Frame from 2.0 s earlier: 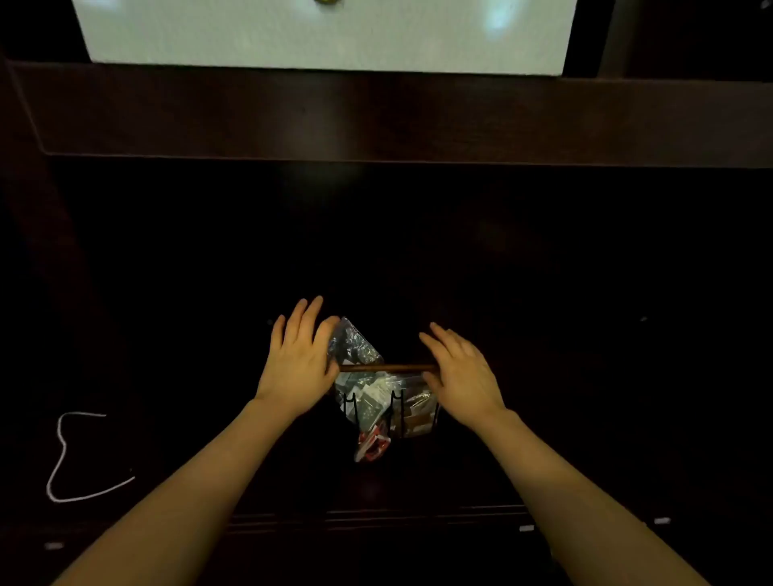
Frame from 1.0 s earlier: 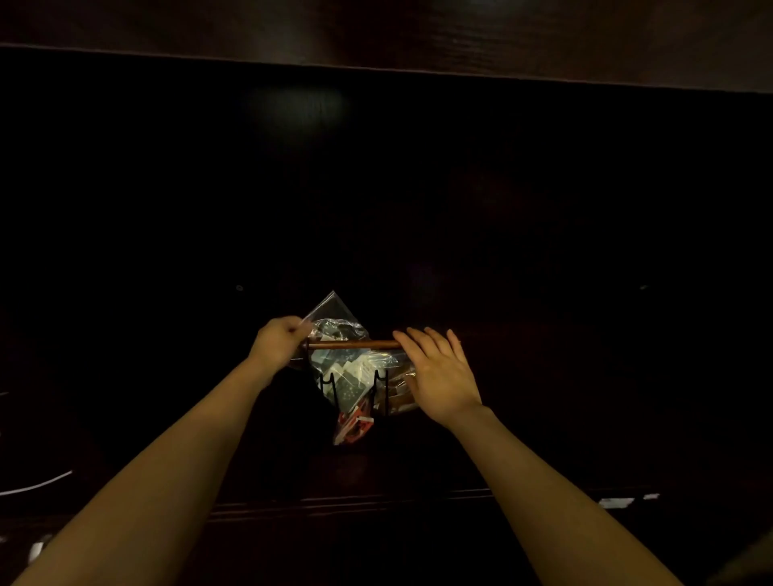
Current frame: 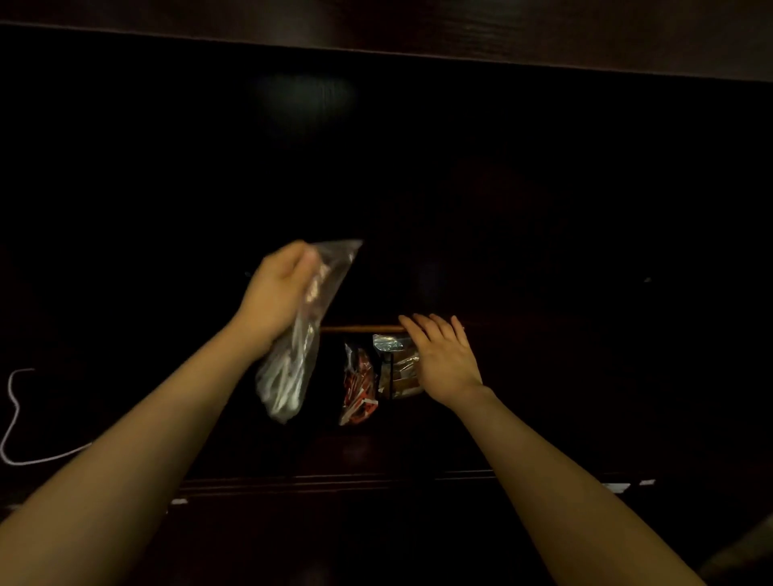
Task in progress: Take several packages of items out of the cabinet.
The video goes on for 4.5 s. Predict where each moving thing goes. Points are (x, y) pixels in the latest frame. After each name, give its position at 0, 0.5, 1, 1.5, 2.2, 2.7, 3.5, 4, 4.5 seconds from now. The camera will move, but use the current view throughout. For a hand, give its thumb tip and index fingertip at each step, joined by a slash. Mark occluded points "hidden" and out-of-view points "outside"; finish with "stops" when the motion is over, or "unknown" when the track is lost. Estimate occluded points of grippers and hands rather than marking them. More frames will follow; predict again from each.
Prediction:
clear zip bag of grey-green sachets: (302, 336) (343, 476) (336, 472) (343, 432) (342, 424) (344, 426) (317, 427) (370, 501) outside
clear zip bag of red sachets: (359, 387) (360, 373) (361, 377) (369, 371) (364, 374) (367, 379) (337, 352) (420, 426) (521, 517)
clear zip bag of brown and white sachets: (397, 367) (397, 367) (398, 372) (409, 372) (423, 342) (405, 315) (420, 392) (427, 485) outside
left hand: (313, 254)/(319, 276) (373, 400)/(353, 378) (340, 406)/(342, 402) (356, 337)/(344, 342) (343, 348)/(355, 321) (343, 345)/(356, 315) (299, 285)/(310, 307) unknown
right hand: (423, 355)/(406, 307) (420, 356)/(404, 309) (415, 376)/(415, 362) (408, 352)/(405, 355) (445, 304)/(450, 318) (453, 254)/(446, 271) (439, 324)/(437, 294) (439, 366)/(404, 415) (588, 495)/(561, 506)

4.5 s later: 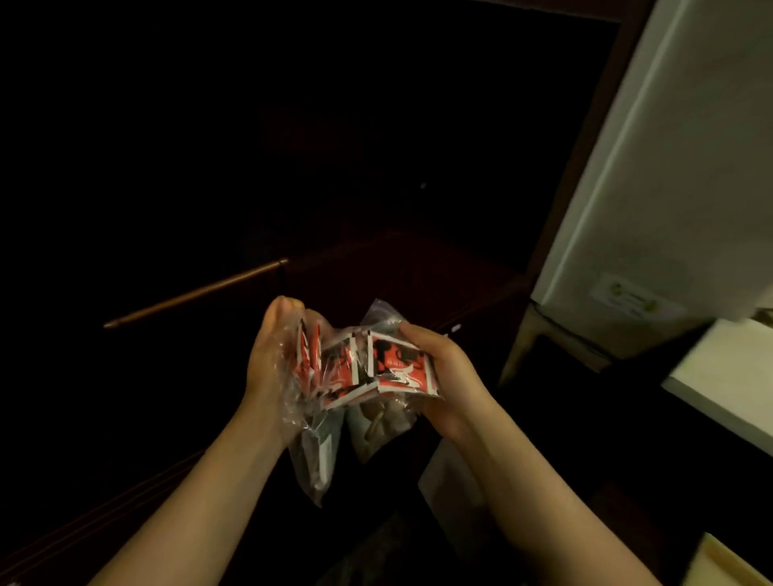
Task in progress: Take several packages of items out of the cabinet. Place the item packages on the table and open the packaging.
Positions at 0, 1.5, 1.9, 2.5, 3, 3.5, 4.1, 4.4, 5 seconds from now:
clear zip bag of grey-green sachets: (315, 449) outside outside outside outside stops
clear zip bag of red sachets: (358, 366) outside outside outside outside outside stops
clear zip bag of brown and white sachets: (379, 420) outside outside outside outside outside outside outside outside
left hand: (295, 297)/(304, 322) (720, 576)/outside outside outside outside outside outside outside outside
right hand: (397, 330)/(383, 346) outside outside outside outside outside outside outside outside

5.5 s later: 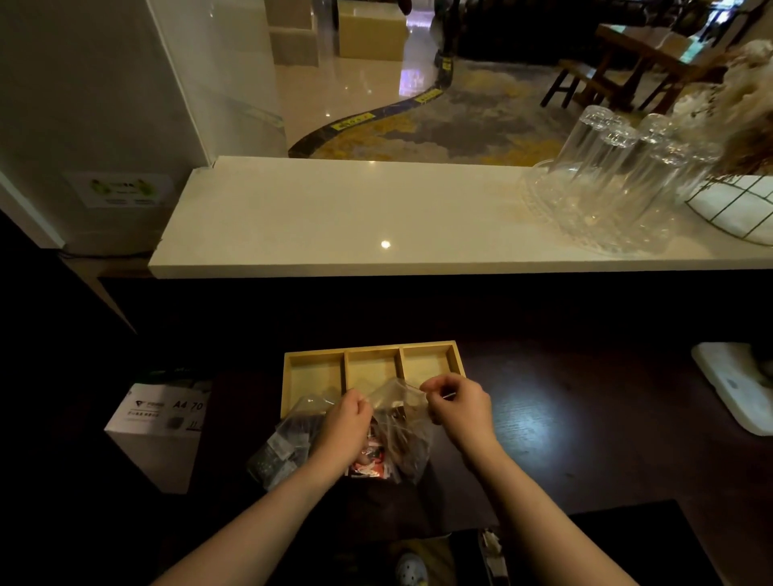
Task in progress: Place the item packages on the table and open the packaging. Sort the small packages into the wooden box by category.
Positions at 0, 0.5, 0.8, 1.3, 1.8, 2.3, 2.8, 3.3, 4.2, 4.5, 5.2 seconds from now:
clear zip bag of brown and white sachets: (401, 429) (414, 439) (432, 428) (414, 421) (383, 367) (394, 353) (413, 345) (428, 343) (445, 323) (497, 333) (501, 380)
left hand: (367, 398)/(373, 408) (376, 409)/(375, 415) (395, 402)/(392, 410) (370, 400)/(376, 411) (320, 334)/(330, 361) (349, 309)/(342, 331) (369, 299)/(357, 322) (390, 291)/(379, 313) (375, 312)/(372, 316) (367, 396)/(368, 393) (357, 450)/(354, 440)
right hand: (435, 396)/(422, 391) (461, 396)/(452, 388) (396, 432)/(389, 389) (403, 377)/(411, 382) (430, 321)/(429, 320) (444, 341)/(442, 339) (451, 344)/(447, 342) (460, 342)/(455, 341) (498, 334)/(494, 338) (544, 351)/(541, 351) (469, 401)/(467, 395)

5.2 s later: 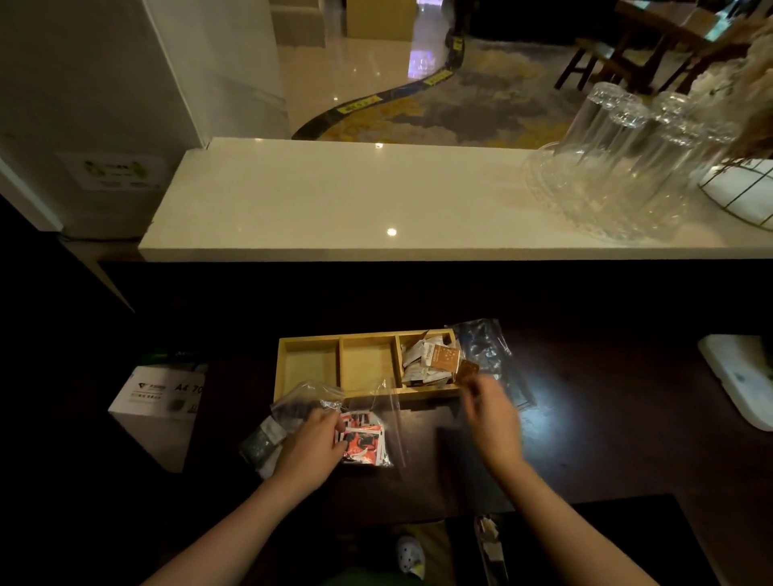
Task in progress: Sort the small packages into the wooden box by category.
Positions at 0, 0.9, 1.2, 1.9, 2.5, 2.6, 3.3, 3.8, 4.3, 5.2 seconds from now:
clear zip bag of red sachets: (360, 436) (329, 412) (329, 441) (343, 444) (328, 427) (328, 427) (315, 417) (298, 360) (312, 350) (309, 329)
left hand: (348, 436)/(346, 426) (327, 412)/(332, 425) (327, 428)/(329, 435) (343, 412)/(339, 424) (293, 403)/(284, 406) (301, 397)/(297, 400) (297, 372)/(292, 351) (282, 389)/(295, 389) (283, 378)/(287, 379) (254, 286)/(262, 296)
right hand: (463, 389)/(461, 384) (313, 445)/(325, 439) (326, 433)/(334, 415) (343, 418)/(341, 417) (386, 387)/(383, 388) (379, 385)/(372, 370) (305, 389)/(298, 359) (313, 302)/(317, 305) (324, 295)/(323, 296) (366, 325)/(365, 326)

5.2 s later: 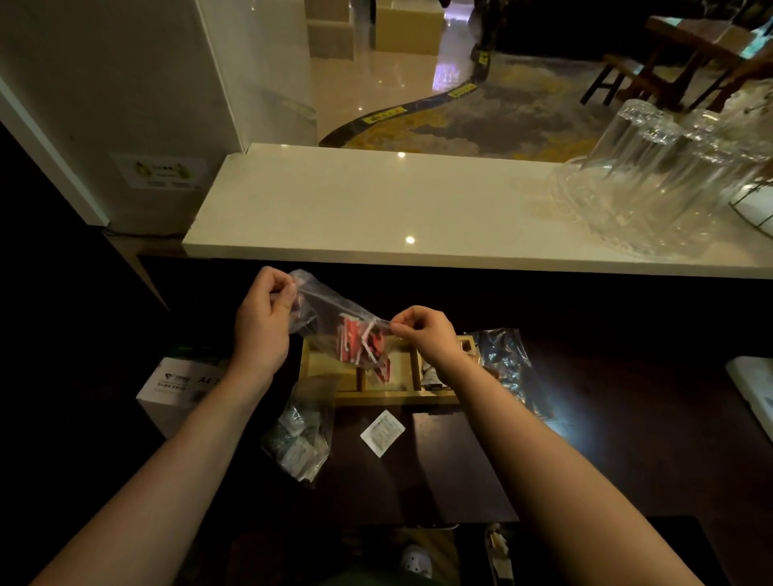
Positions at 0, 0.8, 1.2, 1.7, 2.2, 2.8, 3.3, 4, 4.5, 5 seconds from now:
clear zip bag of grey-green sachets: (298, 437) (298, 437) (298, 437) (298, 437) (313, 439) (308, 432) (339, 445) (350, 469) (360, 457) (365, 453)
clear zip bag of red sachets: (342, 324) (369, 310) (371, 314) (447, 321) (517, 376) stops
left hand: (291, 282)/(298, 292) (339, 264)/(346, 276) (341, 268)/(342, 279) (326, 331)/(328, 333) (306, 393)/(314, 369) (294, 392)/(296, 399) (331, 421)/(332, 422) (350, 423)/(353, 433) (360, 419)/(359, 433) (352, 418)/(347, 432)
right hand: (390, 326)/(390, 326) (418, 316)/(412, 318) (420, 323)/(411, 320) (494, 327)/(488, 331) (563, 373)/(557, 378) (530, 376)/(537, 366) (352, 410)/(345, 399) (336, 441)/(329, 402) (352, 427)/(346, 409) (357, 422)/(353, 426)

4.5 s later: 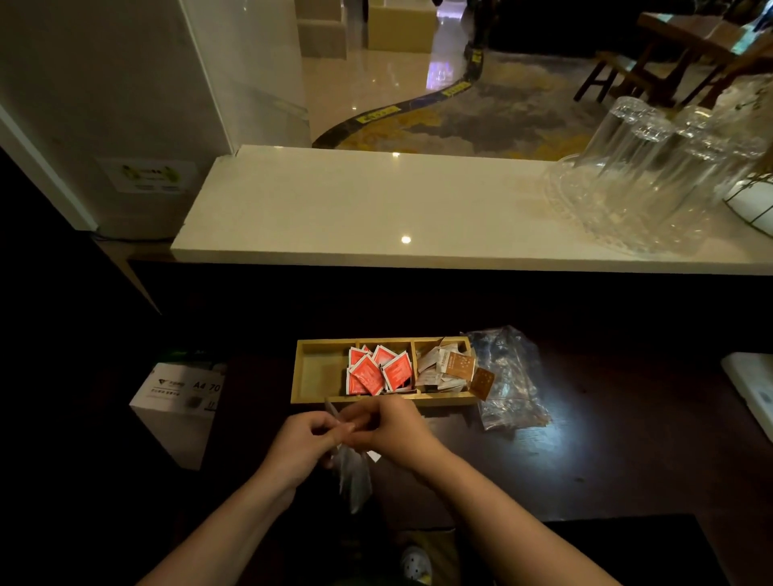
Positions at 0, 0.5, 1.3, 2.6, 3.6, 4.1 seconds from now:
clear zip bag of grey-green sachets: (350, 469) (355, 463) (328, 461) (266, 345) (281, 335) (284, 322)
left hand: (354, 425)/(353, 439) (346, 424)/(340, 439) (326, 409)/(317, 428) (207, 313)/(213, 326) (256, 302)/(249, 307) (258, 291)/(248, 280)
right hand: (346, 434)/(340, 415) (350, 428)/(347, 432) (323, 425)/(317, 394) (333, 352)/(332, 339) (335, 348)/(327, 338) (336, 346)/(326, 336)

